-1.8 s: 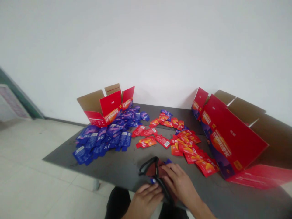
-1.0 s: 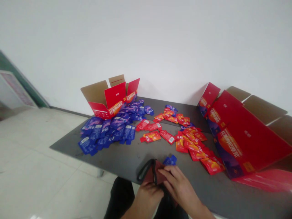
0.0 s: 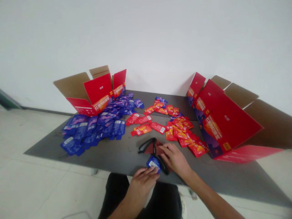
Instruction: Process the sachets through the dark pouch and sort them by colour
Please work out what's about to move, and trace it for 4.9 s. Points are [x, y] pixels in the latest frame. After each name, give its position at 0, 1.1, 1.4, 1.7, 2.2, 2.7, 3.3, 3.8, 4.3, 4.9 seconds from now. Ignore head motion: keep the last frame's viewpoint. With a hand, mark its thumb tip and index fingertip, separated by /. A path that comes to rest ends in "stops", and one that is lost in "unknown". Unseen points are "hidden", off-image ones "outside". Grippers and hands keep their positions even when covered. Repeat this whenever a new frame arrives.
dark reddish-brown pouch with black trim: [157, 153] [161, 147] [160, 145] [147, 165] [147, 162] [147, 163] [184, 157] [189, 163] [188, 164] [159, 145]
blue sachet: [153, 164] [155, 162] [155, 161] [160, 151] [160, 150] [160, 150] [163, 158] [161, 157] [162, 157] [161, 161]
left hand: [155, 178]/[160, 177] [155, 178]/[161, 176] [155, 178]/[161, 176] [154, 178]/[159, 180] [155, 179]/[159, 179] [155, 178]/[159, 179] [165, 159]/[164, 151] [169, 151]/[167, 147] [164, 185]/[166, 174] [160, 185]/[166, 180]
right hand: [162, 154]/[158, 149] [165, 149]/[161, 143] [164, 148]/[161, 143] [157, 164]/[152, 156] [156, 163]/[152, 155] [157, 164]/[153, 156] [190, 161]/[190, 153] [194, 169]/[194, 162] [193, 165]/[193, 160] [165, 147]/[161, 142]

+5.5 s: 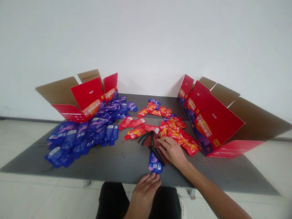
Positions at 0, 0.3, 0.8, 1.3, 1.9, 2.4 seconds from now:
dark reddish-brown pouch with black trim: [154, 145] [150, 155] [149, 153] [149, 152] [153, 142] [153, 142]
right hand: [159, 148]/[155, 143] [155, 156]/[152, 150] [155, 155]/[152, 149] [156, 154]/[153, 149] [157, 146]/[155, 141] [158, 145]/[155, 140]

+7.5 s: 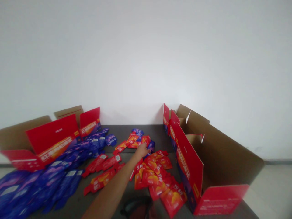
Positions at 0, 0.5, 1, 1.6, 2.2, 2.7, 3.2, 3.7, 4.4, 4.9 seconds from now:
dark reddish-brown pouch with black trim: hidden hidden outside outside [104, 209] outside outside outside [105, 202] [106, 200]
blue sachet: [150, 148] [132, 150] outside outside outside outside [117, 204] [116, 205] outside outside
left hand: [151, 146]/[149, 145] [133, 147]/[132, 150] outside outside outside outside outside outside outside outside

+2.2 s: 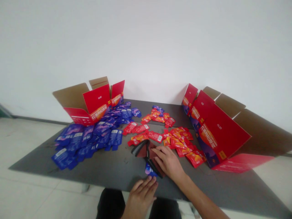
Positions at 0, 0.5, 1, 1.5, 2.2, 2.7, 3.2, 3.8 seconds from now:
dark reddish-brown pouch with black trim: [150, 155] [147, 161] [144, 167] [144, 169] [148, 151] [149, 150] [177, 167] [181, 168]
blue sachet: [151, 170] [148, 174] [153, 154] [153, 155] [152, 168] [152, 167] [154, 161] [156, 160]
left hand: [155, 192]/[158, 184] [153, 192]/[158, 186] [153, 192]/[158, 185] [153, 192]/[158, 185] [153, 192]/[158, 185] [154, 192]/[158, 184] [161, 174]/[155, 158] [149, 164]/[151, 150]
right hand: [156, 158]/[151, 152] [154, 162]/[148, 156] [153, 166]/[148, 160] [152, 167]/[147, 161] [153, 153]/[150, 148] [154, 154]/[150, 148] [184, 169]/[183, 162] [185, 171]/[185, 164]

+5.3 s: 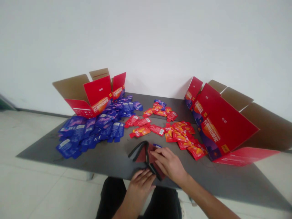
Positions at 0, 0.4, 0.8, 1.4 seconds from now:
dark reddish-brown pouch with black trim: [148, 158] [156, 141] [152, 144] [154, 140]
blue sachet: [157, 147] [153, 158] stops
right hand: [157, 158]/[151, 152] [161, 145]/[157, 139] [158, 146]/[155, 141] [161, 145]/[157, 139]

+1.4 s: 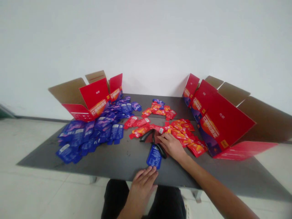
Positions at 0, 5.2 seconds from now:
dark reddish-brown pouch with black trim: [155, 140] [188, 158]
left hand: [156, 182]/[159, 175] [157, 152]/[157, 149]
right hand: [161, 144]/[157, 139] [191, 165]/[189, 159]

